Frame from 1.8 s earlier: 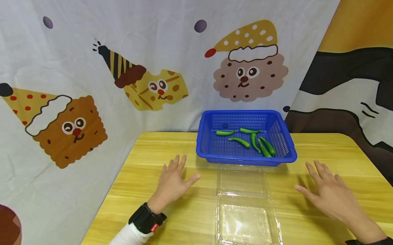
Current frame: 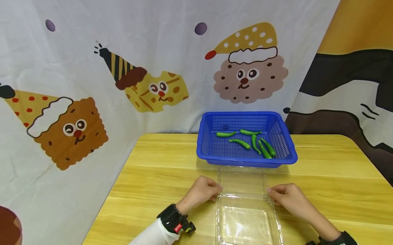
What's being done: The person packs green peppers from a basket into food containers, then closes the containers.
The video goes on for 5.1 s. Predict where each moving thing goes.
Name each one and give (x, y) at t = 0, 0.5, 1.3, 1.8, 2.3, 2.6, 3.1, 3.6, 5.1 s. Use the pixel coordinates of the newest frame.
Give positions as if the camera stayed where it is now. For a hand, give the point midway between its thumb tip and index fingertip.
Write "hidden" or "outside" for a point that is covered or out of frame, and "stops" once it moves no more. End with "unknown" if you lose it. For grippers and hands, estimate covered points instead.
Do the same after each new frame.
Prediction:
clear plastic clamshell container: (244, 203) (245, 206) (244, 207) (244, 209) (243, 210) (243, 209) (238, 202) (233, 196) (223, 190)
left hand: (224, 193) (223, 196) (221, 196) (220, 199) (219, 202) (218, 200) (214, 193) (209, 189) (198, 187)
right hand: (268, 193) (270, 197) (270, 198) (270, 201) (269, 203) (268, 202) (261, 191) (256, 186) (273, 139)

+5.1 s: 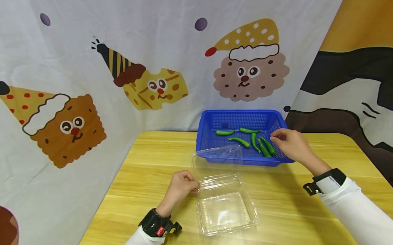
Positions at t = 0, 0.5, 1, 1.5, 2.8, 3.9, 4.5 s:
pair of green peppers: (266, 148) (266, 148) (265, 151) hidden (255, 153) (254, 150) (256, 138)
right hand: (273, 138) (262, 141) (265, 144) unknown

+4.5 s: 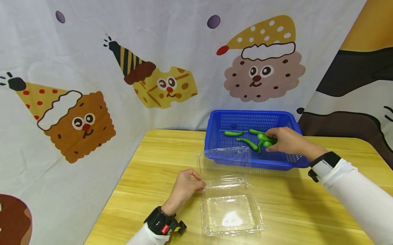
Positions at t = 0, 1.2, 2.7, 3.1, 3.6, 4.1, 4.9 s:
pair of green peppers: (268, 140) (252, 159) (222, 199) (221, 200) (222, 199) (227, 198) (227, 198)
right hand: (267, 145) (250, 164) (224, 204) (223, 205) (226, 204) (235, 176) (251, 120)

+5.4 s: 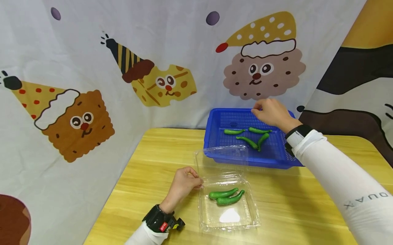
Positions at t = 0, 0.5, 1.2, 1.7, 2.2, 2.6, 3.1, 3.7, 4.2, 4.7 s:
green pepper: (261, 140) (261, 140) (260, 142) (265, 139) (269, 128) (264, 120) (259, 121) (258, 122) (253, 133) (244, 157)
right hand: (255, 112) (259, 128) (261, 136) (263, 135) (267, 126) (266, 123) (260, 124) (259, 125) (252, 137) (245, 161)

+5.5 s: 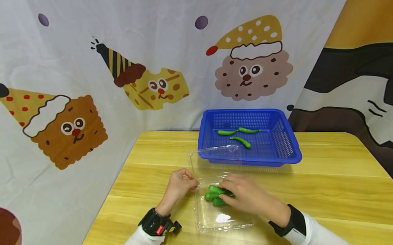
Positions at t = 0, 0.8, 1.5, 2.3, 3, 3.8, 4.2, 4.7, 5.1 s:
green pepper: (220, 191) (221, 208) (222, 209) (225, 208) stops
right hand: (221, 194) (224, 213) (225, 214) (227, 197) (240, 150) (238, 119) (237, 114) (241, 134) (244, 141)

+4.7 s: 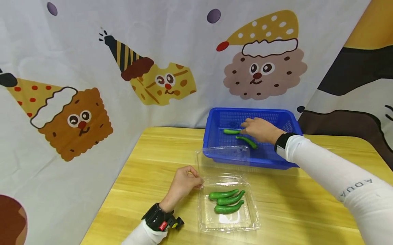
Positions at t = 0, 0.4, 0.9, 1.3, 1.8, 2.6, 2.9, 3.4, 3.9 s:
green pepper: (247, 141) (247, 141) (250, 143) (246, 138) (248, 129) (256, 118) (258, 121) (256, 133) (253, 150)
right hand: (248, 134) (251, 141) (253, 143) (250, 143) (252, 134) (259, 121) (261, 125) (258, 135) (251, 152)

